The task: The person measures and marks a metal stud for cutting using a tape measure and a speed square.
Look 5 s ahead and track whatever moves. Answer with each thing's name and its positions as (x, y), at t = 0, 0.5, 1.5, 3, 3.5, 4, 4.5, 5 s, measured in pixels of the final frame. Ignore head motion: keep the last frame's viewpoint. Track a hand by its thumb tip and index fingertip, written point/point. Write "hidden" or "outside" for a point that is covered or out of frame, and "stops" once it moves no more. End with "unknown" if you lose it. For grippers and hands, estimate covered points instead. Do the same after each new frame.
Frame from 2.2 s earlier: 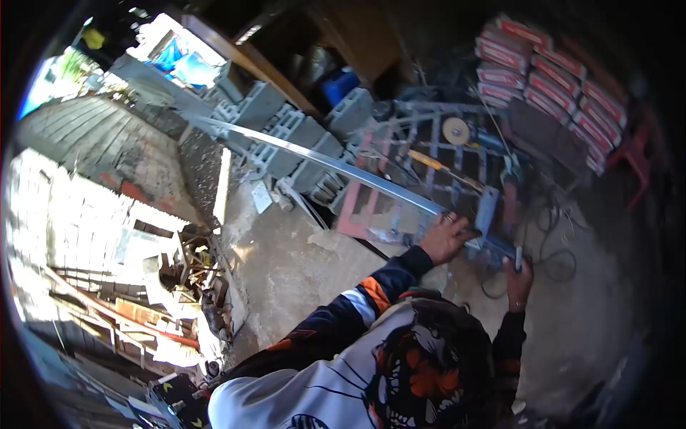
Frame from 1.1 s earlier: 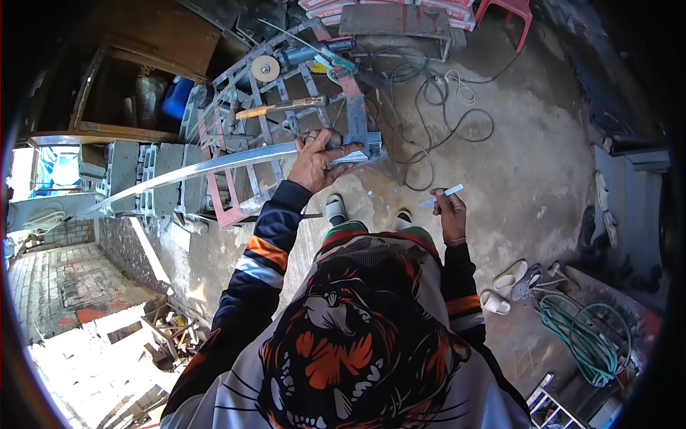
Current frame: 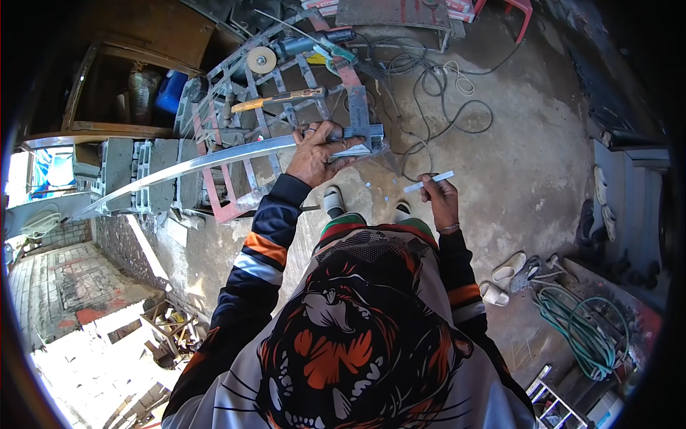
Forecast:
white marker pen: (429, 181) (423, 153) (410, 138) (402, 133) (393, 135) (385, 135) (390, 131) (385, 138)
right hand: (425, 178)/(420, 179) (416, 148)/(414, 148) (401, 133)/(400, 133) (394, 132)/(392, 128) (385, 134)/(387, 130) (378, 134)/(381, 130) (382, 131)/(385, 127) (378, 135)/(381, 131)

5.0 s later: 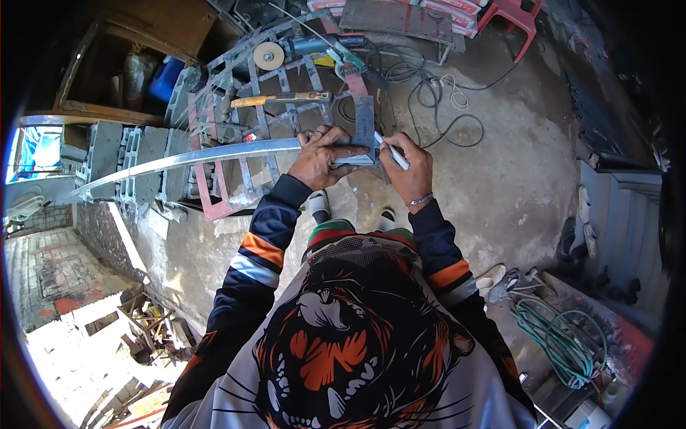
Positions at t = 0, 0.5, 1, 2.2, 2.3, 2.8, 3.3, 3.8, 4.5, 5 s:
long silver metal stud: (225, 151) (221, 151) (216, 152) (219, 152) (219, 150) (216, 149) (224, 135) (229, 135) (239, 135) (235, 137)
metal try square: (363, 132) (346, 129) (266, 131) (287, 132) (288, 131) (290, 134) (293, 125) (355, 126) (369, 127) (365, 136)
white marker pen: (392, 151) (424, 158) (398, 160) hidden hidden (417, 142) (413, 149) (411, 142) (402, 138) (407, 155)
left hand: (351, 174)/(365, 156) (336, 173)/(349, 150) (264, 163)/(260, 127) (267, 163)/(288, 142) (266, 163)/(289, 142) (260, 159)/(290, 138) (266, 150)/(293, 134) (344, 168)/(358, 142) (353, 168)/(371, 143) (345, 171)/(369, 155)
right hand: (385, 147)/(389, 144) (411, 155)/(411, 152) (383, 153)/(386, 144) (313, 156)/(312, 142) (314, 155)/(313, 141) (387, 138)/(395, 137) (391, 144)/(391, 144) (389, 141)/(388, 143) (383, 144)/(385, 146) (384, 154)/(388, 156)

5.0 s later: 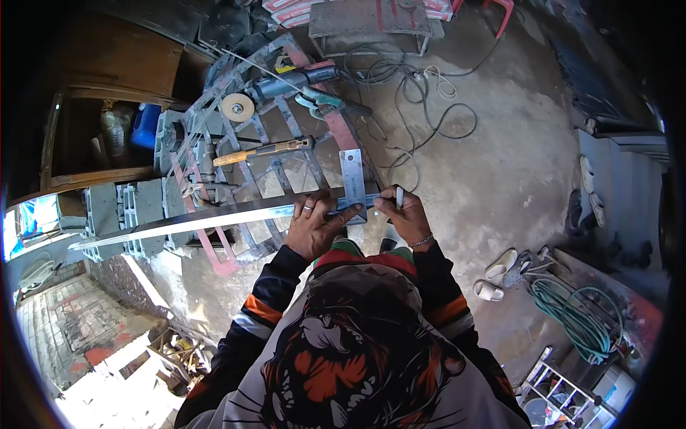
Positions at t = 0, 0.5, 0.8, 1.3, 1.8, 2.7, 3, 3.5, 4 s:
long silver metal stud: (225, 216) (228, 213) (230, 210) (234, 208) (234, 205) (221, 211) (216, 215) stops
white marker pen: (400, 197) (401, 206) (400, 207) (400, 204) (400, 199) (419, 203) (391, 201) (385, 203) (414, 218)
right hand: (376, 201)/(380, 201) (377, 207)/(382, 207) (377, 207)/(383, 209) (377, 205)/(383, 206) (378, 201)/(381, 202) (418, 192)/(407, 184) (383, 201)/(383, 188) (378, 202)/(377, 189) (398, 225)/(399, 223)

